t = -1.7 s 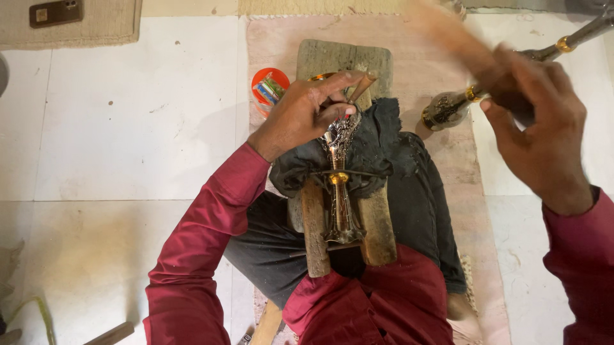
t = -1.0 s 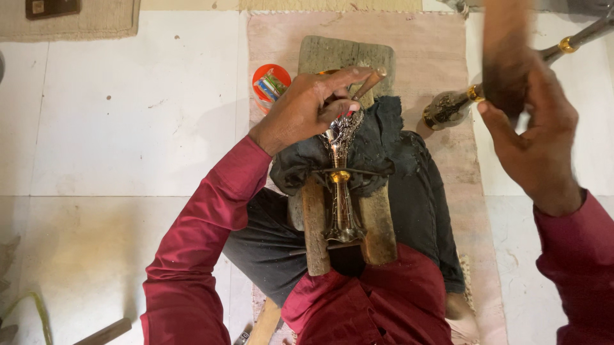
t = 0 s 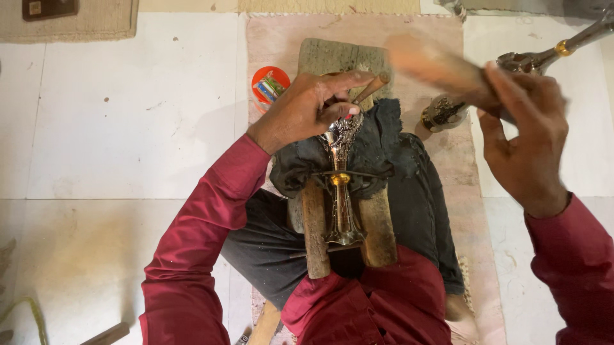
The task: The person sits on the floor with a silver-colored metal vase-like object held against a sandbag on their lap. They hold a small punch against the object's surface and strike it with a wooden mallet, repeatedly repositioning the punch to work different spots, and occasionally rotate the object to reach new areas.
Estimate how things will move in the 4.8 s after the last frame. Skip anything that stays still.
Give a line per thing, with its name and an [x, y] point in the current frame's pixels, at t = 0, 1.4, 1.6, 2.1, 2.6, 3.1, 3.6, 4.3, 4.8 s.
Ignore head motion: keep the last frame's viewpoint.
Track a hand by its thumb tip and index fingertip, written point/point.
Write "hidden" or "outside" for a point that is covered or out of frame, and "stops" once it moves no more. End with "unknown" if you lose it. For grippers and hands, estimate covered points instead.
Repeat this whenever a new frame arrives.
wooden mallet stick: [465, 80] [503, 37] [497, 41] [459, 48] [463, 48] [501, 36] [440, 76] [398, 6] [389, 1]
small wooden-handled punch: [366, 94] [351, 84] [351, 83] [353, 82] [354, 82] [356, 83] [347, 81] [318, 88] [318, 87]
left hand: [356, 111]/[373, 73] [352, 105]/[357, 59] [351, 102]/[358, 58] [352, 103]/[360, 61] [352, 101]/[364, 58] [353, 102]/[367, 59] [349, 95]/[356, 55] [331, 102]/[310, 74] [332, 100]/[312, 71]
right hand: [487, 112]/[493, 73] [486, 69]/[509, 3] [487, 74]/[494, 17] [501, 75]/[485, 35] [490, 74]/[490, 31] [477, 75]/[495, 25] [487, 100]/[468, 68] [452, 30]/outside [451, 23]/outside

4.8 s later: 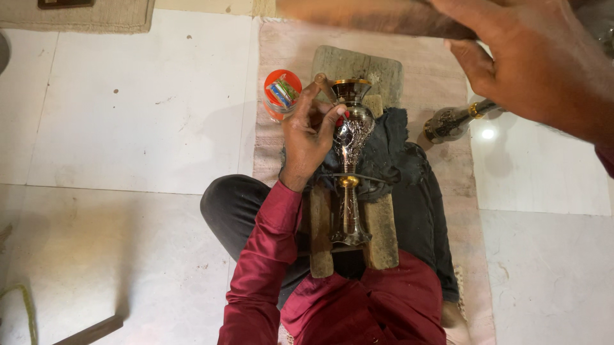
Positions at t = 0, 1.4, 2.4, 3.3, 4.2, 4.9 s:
wooden mallet stick: [408, 16] [415, 36] [328, 238] [362, 219] [419, 99] [349, 105]
small wooden-handled punch: [329, 93] [330, 90] [306, 190] [299, 173] [315, 139] [322, 145]
left hand: [342, 106]/[324, 77] [341, 107]/[328, 72] [323, 195]/[298, 178] [319, 180]/[299, 160] [333, 144]/[315, 130] [336, 145]/[325, 138]
right hand: [464, 40]/[430, 3] [475, 43]/[425, 15] [350, 251]/[357, 227] [370, 245]/[378, 218] [441, 115]/[402, 90] [413, 118]/[348, 89]

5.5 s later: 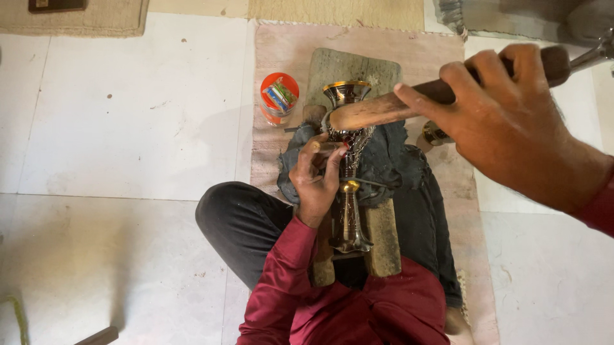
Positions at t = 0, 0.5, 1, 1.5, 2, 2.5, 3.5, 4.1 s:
wooden mallet stick: [436, 94] [427, 87] [407, 93] [398, 98] [425, 96] [441, 113] [429, 115] [403, 125]
small wooden-handled punch: [326, 147] [325, 146] [324, 143] [326, 144] [324, 145] [316, 144] [347, 142] hidden
left hand: [339, 150]/[323, 135] [340, 147]/[327, 134] [339, 148]/[325, 137] [338, 150]/[325, 134] [339, 148]/[331, 138] [330, 146]/[320, 133] [344, 140]/[346, 126] [338, 145]/[340, 137]
right hand: [460, 104]/[410, 89] [453, 93]/[393, 81] [458, 112]/[395, 88] [463, 110]/[400, 83] [465, 106]/[405, 82] [485, 133]/[445, 105] [466, 136]/[442, 112] [450, 137]/[429, 106]

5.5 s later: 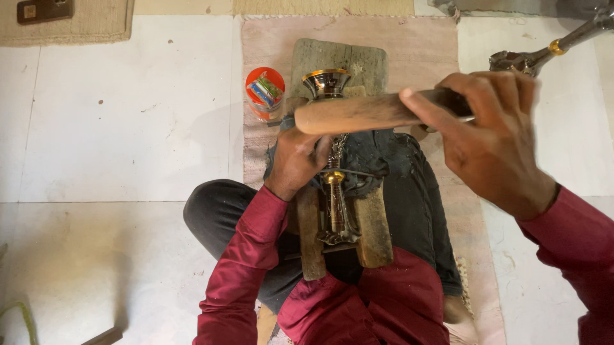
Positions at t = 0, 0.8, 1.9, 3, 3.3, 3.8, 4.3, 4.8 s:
wooden mallet stick: [403, 109] [412, 97] [412, 100] [403, 99] [438, 79] [409, 109] [441, 110] [485, 115]
small wooden-handled punch: hidden [341, 117] [351, 122] [343, 124] [350, 119] [349, 122] [348, 124] [360, 127]
left hand: [328, 135]/[336, 124] [336, 132]/[344, 108] [338, 132]/[351, 106] [341, 133]/[347, 113] [341, 134]/[347, 109] [343, 133]/[351, 115] [343, 136]/[359, 113] [328, 133]/[360, 112]
right hand: [444, 113]/[415, 102] [437, 111]/[438, 75] [440, 135]/[434, 93] [443, 112]/[431, 83] [437, 115]/[460, 61] [448, 116]/[424, 99] [471, 124]/[468, 92] [473, 129]/[502, 89]

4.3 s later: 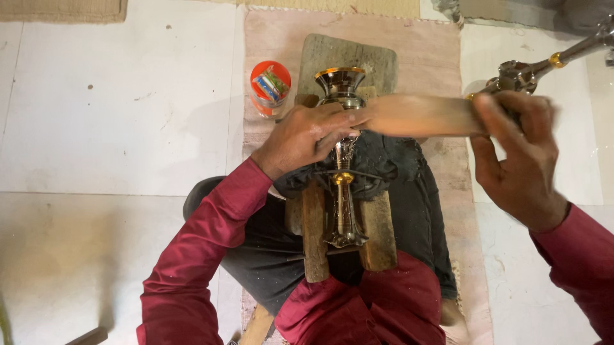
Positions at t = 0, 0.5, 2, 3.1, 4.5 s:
wooden mallet stick: [451, 116] [498, 124] [415, 146] [485, 161] [476, 121]
small wooden-handled punch: [356, 126] [368, 129] [388, 126] [397, 126] [392, 112]
left hand: [350, 136]/[368, 115] [333, 133]/[369, 114] [362, 133]/[395, 118] [365, 131]/[407, 116] [363, 123]/[401, 102]
right hand: [478, 131]/[480, 100] [483, 137]/[519, 100] [416, 177]/[432, 140] [447, 182]/[469, 164] [460, 143]/[486, 108]

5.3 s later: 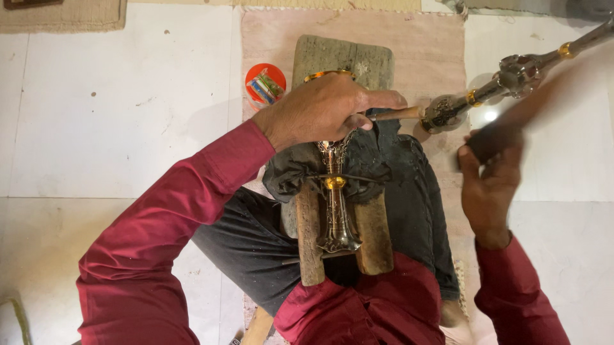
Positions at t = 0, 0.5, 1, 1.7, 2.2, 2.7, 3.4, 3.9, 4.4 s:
wooden mallet stick: [513, 120] [487, 136] [410, 128] [433, 57] [405, 79] [419, 67] [422, 71] [425, 99] [409, 125]
small wooden-handled punch: [393, 115] [395, 117] [330, 102] [329, 112] [326, 113] [332, 105] [339, 108] [308, 92] [334, 86]
left hand: [368, 128]/[402, 103] [367, 128]/[402, 103] [338, 117]/[331, 83] [338, 119]/[327, 98] [337, 120]/[327, 110] [337, 121]/[329, 100] [339, 124]/[336, 102] [320, 103]/[304, 70] [338, 111]/[332, 67]
right hand: [465, 145]/[488, 126] [458, 159]/[487, 126] [433, 157]/[429, 122] [470, 97]/[459, 41] [458, 97]/[426, 60] [441, 101]/[442, 33] [470, 105]/[450, 57] [457, 126]/[448, 86] [436, 158]/[434, 118]

